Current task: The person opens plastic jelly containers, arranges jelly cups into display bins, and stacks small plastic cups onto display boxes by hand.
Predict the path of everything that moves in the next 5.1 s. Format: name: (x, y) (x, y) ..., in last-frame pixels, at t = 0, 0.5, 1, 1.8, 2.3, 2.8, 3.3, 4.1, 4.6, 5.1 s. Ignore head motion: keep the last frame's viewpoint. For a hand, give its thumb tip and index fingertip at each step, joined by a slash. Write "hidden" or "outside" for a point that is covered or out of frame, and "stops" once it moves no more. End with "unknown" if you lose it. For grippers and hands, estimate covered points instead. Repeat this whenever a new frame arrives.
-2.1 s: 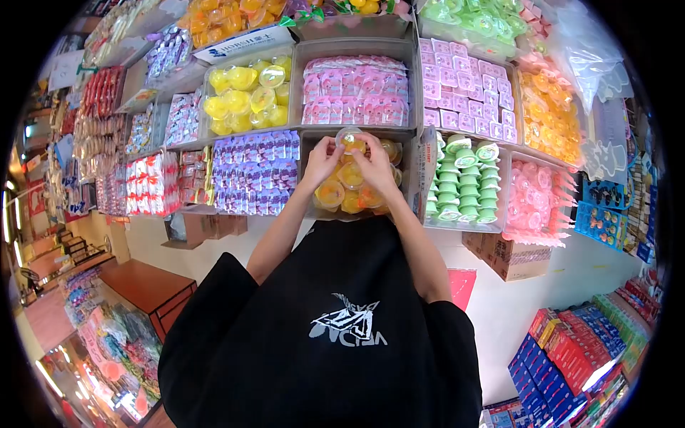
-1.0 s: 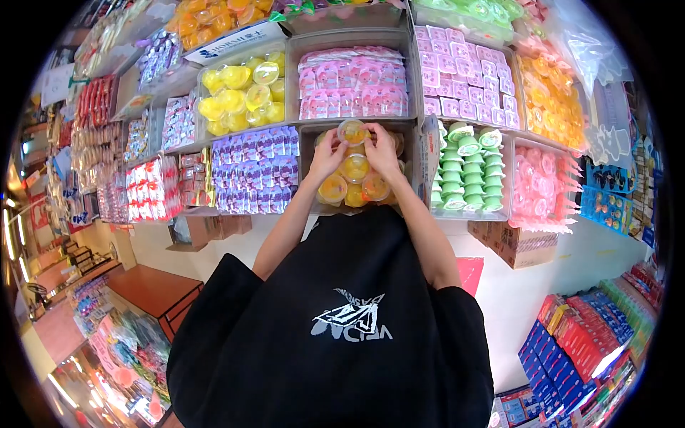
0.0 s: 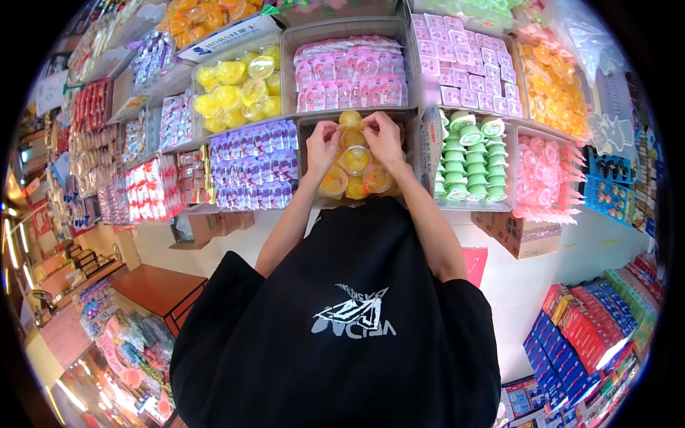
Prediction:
left hand: (339, 131)/(336, 126) (342, 132)/(340, 126) (342, 132)/(339, 122) (341, 131)/(336, 119) (330, 140)/(323, 128) (355, 168)/(351, 160) (398, 238)/(402, 229) (394, 320)/(403, 312) (384, 344)/(392, 340) (433, 364)/(438, 359)
right hand: (366, 128)/(366, 122) (367, 129)/(366, 125) (366, 130)/(367, 124) (364, 132)/(365, 121) (384, 142)/(385, 121) (413, 186)/(413, 179) (430, 246)/(429, 243) (395, 329)/(394, 323) (380, 355)/(387, 348) (426, 382)/(434, 378)

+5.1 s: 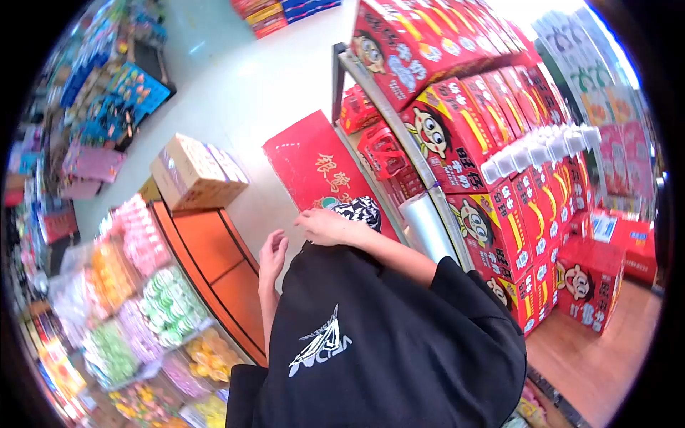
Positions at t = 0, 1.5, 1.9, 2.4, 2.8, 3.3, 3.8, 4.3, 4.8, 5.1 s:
left hand: (285, 239)/(282, 231) (288, 126)/(294, 121) (322, 123)/(333, 121) (452, 105)/(465, 105) (526, 127)/(533, 124) (521, 130)/(527, 126) (519, 136)/(526, 135) stops
right hand: (306, 233)/(298, 224) (279, 135)/(287, 123) (322, 124)/(332, 117) (428, 138)/(441, 136) (535, 198)/(540, 198) (528, 192)/(530, 192) (534, 198)/(529, 193) (512, 156)/(527, 172) stops

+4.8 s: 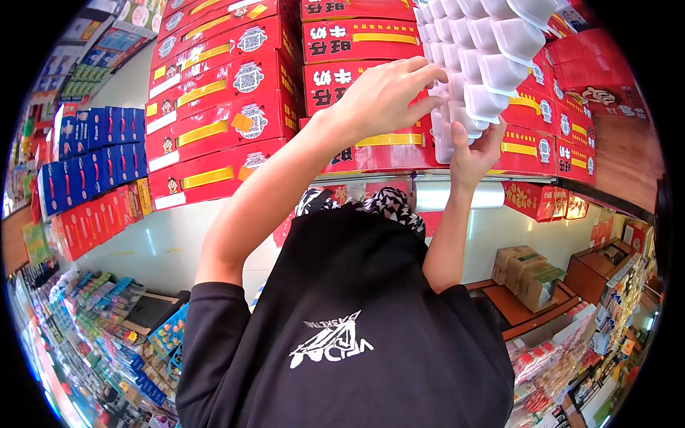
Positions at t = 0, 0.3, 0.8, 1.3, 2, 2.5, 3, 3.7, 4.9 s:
left hand: (438, 101)/(442, 79) (438, 101)/(440, 78) (436, 98)/(438, 76) (436, 97)/(438, 76) (435, 95)/(438, 73) (433, 95)/(438, 72) (435, 95)/(438, 71) (435, 94)/(425, 72) (439, 124)/(421, 84)

